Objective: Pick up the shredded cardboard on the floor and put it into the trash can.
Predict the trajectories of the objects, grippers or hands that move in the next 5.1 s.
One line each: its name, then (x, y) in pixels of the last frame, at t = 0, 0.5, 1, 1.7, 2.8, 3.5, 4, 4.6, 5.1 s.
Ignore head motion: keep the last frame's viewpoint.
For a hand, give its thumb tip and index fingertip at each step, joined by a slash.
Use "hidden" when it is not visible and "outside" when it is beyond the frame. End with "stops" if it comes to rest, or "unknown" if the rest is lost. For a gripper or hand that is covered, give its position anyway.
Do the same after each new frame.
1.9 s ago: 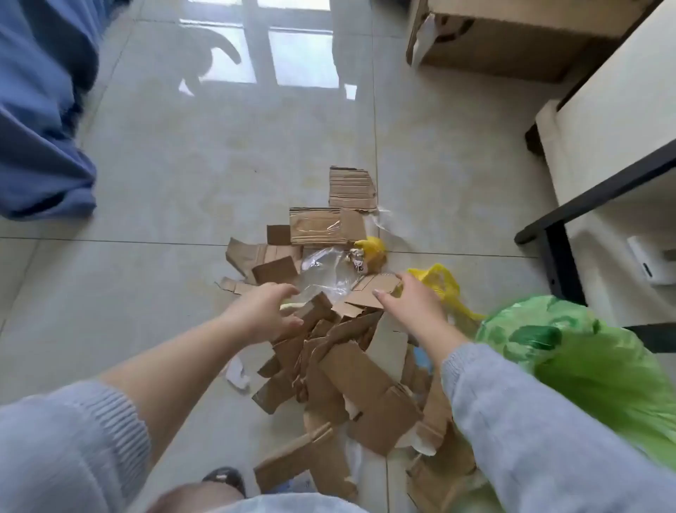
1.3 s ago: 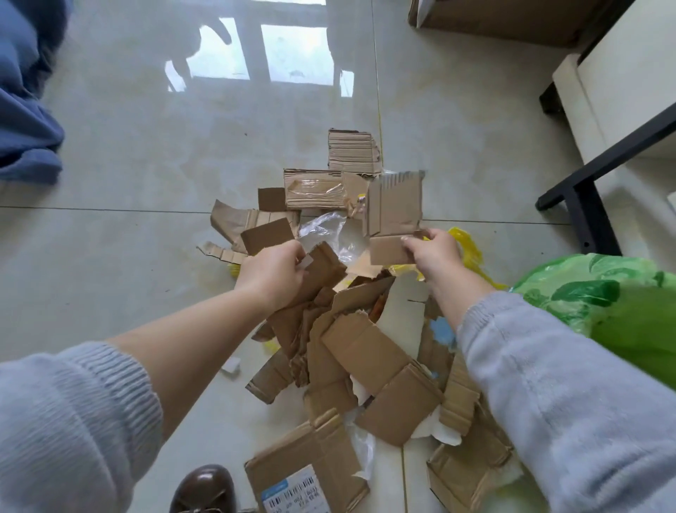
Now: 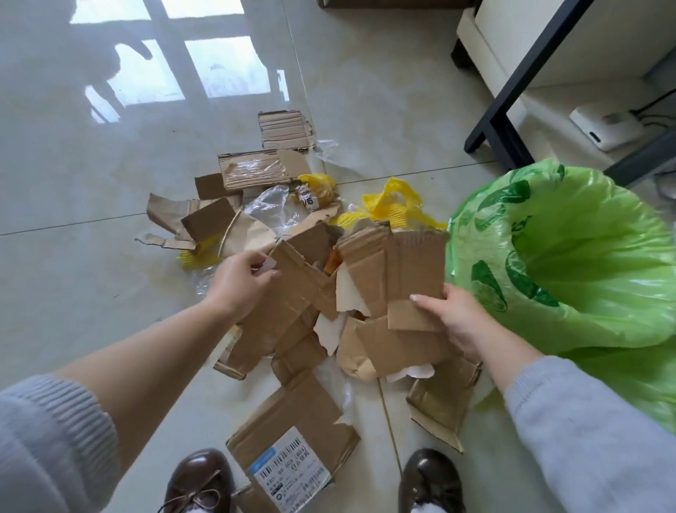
corrugated cardboard scraps: (401, 283) (375, 267) (388, 243) outside (567, 249) (582, 257) stops
pointed brown cardboard pieces: (277, 301) (264, 291) (244, 248) outside (574, 250) (568, 248) stops
cardboard piece with shipping label: (294, 446) (294, 446) (294, 446) (294, 446) (294, 446) (294, 446) (296, 443) (284, 386) (258, 351)
creased cardboard strips: (434, 317) (434, 317) (434, 317) (434, 317) (434, 317) (434, 317) (422, 306) (450, 380) (462, 378)
left hand: (279, 265)/(268, 256) (261, 256)/(254, 245) (199, 208)/(201, 201) outside (607, 244)/(581, 197) (320, 379)/(310, 341) (304, 418)/(285, 368) (284, 351)/(274, 351) (252, 325)/(247, 315)
right hand: (409, 296)/(410, 289) (373, 270)/(386, 269) (388, 250)/(392, 254) outside (620, 236)/(622, 205) (418, 322)/(431, 302) (413, 307)/(434, 285) (441, 379)/(448, 388) (466, 379)/(479, 361)

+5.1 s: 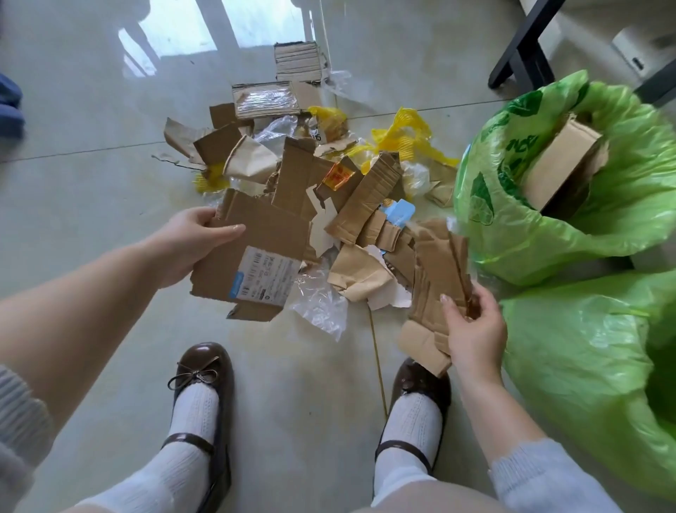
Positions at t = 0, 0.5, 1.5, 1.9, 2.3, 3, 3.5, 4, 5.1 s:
cardboard piece with shipping label: (254, 256) (294, 219) outside outside (634, 24) (570, 106) stops
creased cardboard strips: (438, 291) (365, 283) (497, 86) outside outside (601, 138) (579, 152) (579, 152) hidden
long cardboard strip with scraps: (365, 198) (365, 198) (365, 198) (365, 198) (365, 198) (365, 198) (365, 198) (380, 191) (329, 194)
cardboard scraps with orange and blue bits: hidden hidden hidden hidden hidden hidden (383, 239) (383, 239) (357, 246)
left hand: (246, 228)/(244, 223) (284, 189)/(270, 192) outside outside outside/(664, 1) (583, 119)/(559, 73) (359, 167)/(350, 153) (362, 224)/(355, 189) (304, 190)/(302, 181)
right hand: (445, 297)/(461, 283) (366, 277)/(379, 284) (492, 114)/(481, 118) outside outside (591, 141)/(647, 120) (440, 234)/(439, 216) (393, 219)/(406, 200) (358, 242)/(379, 222)

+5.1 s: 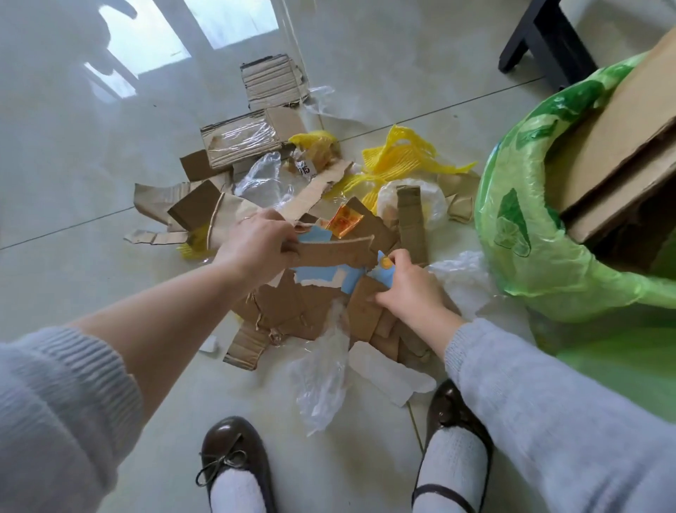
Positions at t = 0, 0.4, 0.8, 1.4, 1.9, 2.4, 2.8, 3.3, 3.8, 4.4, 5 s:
long cardboard strip with scraps: (330, 253) (289, 229) (311, 283) (260, 273) (309, 73) outside outside outside outside stops
cardboard scraps with orange and blue bits: (372, 296) (379, 260) (365, 252) (381, 225) (547, 161) outside outside outside outside stops
white torn cardboard piece: (494, 354) (494, 354) (494, 354) (494, 354) (494, 354) (494, 354) (494, 354) (494, 354) (494, 354) (483, 346) (498, 350)
left hand: (300, 253)/(295, 240) (277, 240)/(268, 233) (285, 284)/(278, 271) (245, 269)/(242, 266) (267, 91)/(305, 66) outside outside outside (475, 273)/(469, 259) (390, 325)/(397, 273) (373, 300)/(372, 296)
right hand: (372, 294)/(393, 264) (378, 252)/(385, 245) (367, 245)/(382, 236) (390, 215)/(391, 210) (593, 152)/(586, 193) outside outside outside (577, 341)/(571, 325) (487, 345)/(523, 311) (512, 335)/(513, 327)

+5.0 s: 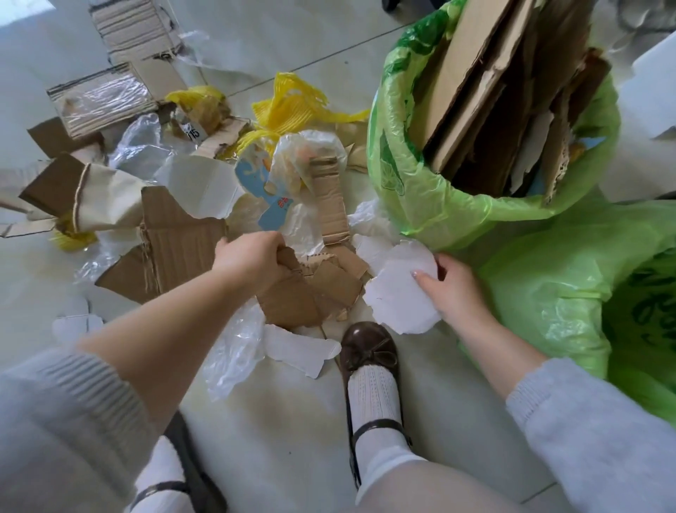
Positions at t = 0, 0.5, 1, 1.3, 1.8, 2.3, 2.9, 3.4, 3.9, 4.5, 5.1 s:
small brown cardboard scraps: (306, 288) (324, 293) (317, 298) (279, 278) (184, 280) (188, 279) (108, 258) (89, 244) outside hidden outside
white torn cardboard piece: (402, 288) (387, 286) (378, 280) (379, 268) (307, 218) (297, 213) (241, 229) (230, 232) (207, 104) outside outside
left hand: (283, 261)/(280, 257) (329, 281)/(320, 268) (321, 273)/(307, 257) (279, 243)/(268, 237) (165, 257)/(157, 259) (161, 253)/(153, 255) (80, 247)/(71, 250) (63, 234)/(52, 237) outside outside (552, 51)/(506, 44)
right hand: (413, 272)/(413, 264) (391, 271)/(396, 260) (387, 264)/(387, 255) (391, 254)/(389, 247) (317, 199)/(323, 198) (315, 194)/(326, 186) (227, 223)/(224, 208) (222, 212)/(225, 201) (246, 100)/(240, 84) outside (581, 12)/outside

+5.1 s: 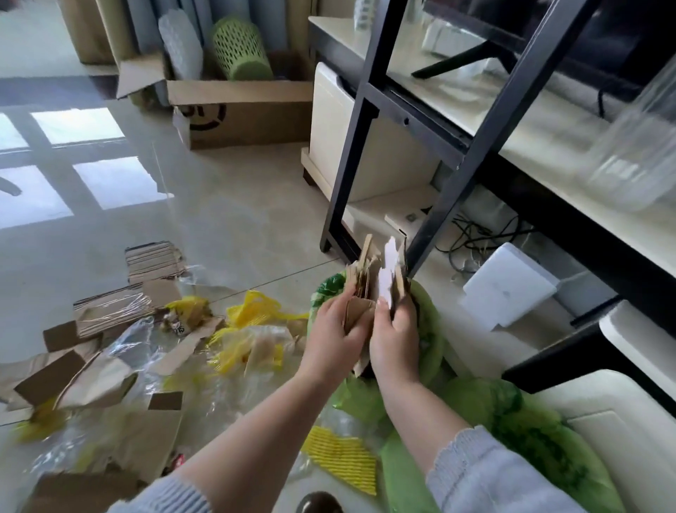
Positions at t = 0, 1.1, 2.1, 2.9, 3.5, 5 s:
folded brown cardboard pieces: (82, 493) (82, 493) outside (67, 506) (60, 385) outside
light tan cardboard pieces: (148, 436) (148, 436) (152, 462) (151, 431) (184, 334) (154, 319)
left hand: (376, 311)/(364, 300) (123, 340)/(123, 317) outside (69, 489)/(68, 479) (58, 381)/(74, 366) outside
right hand: (383, 297)/(387, 280) (250, 369)/(240, 346) (175, 438)/(158, 430) (162, 428)/(157, 415) (177, 325)/(184, 324) (140, 308)/(167, 296)

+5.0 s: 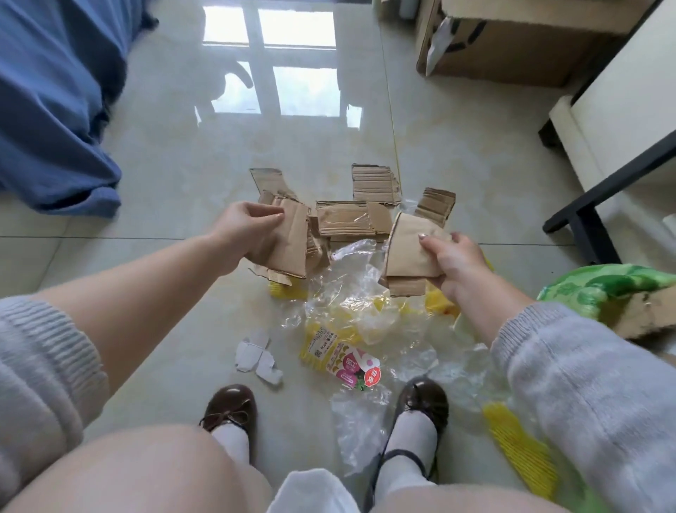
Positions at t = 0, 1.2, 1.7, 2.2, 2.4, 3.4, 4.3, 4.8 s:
folded brown cardboard pieces: (283, 235) (304, 253) (289, 214) (493, 156) outside outside outside outside
light tan cardboard pieces: (416, 249) (358, 220) (369, 190) (599, 210) outside outside outside outside
left hand: (285, 218)/(288, 210) (313, 250)/(308, 254) (295, 213)/(296, 214) (472, 144)/(479, 126) (669, 169)/(675, 146) (667, 340)/outside (636, 319)/(662, 282) (596, 261)/(563, 223)
right hand: (417, 236)/(431, 230) (351, 231)/(354, 222) (372, 191)/(384, 168) (572, 210)/(569, 210) outside outside outside outside

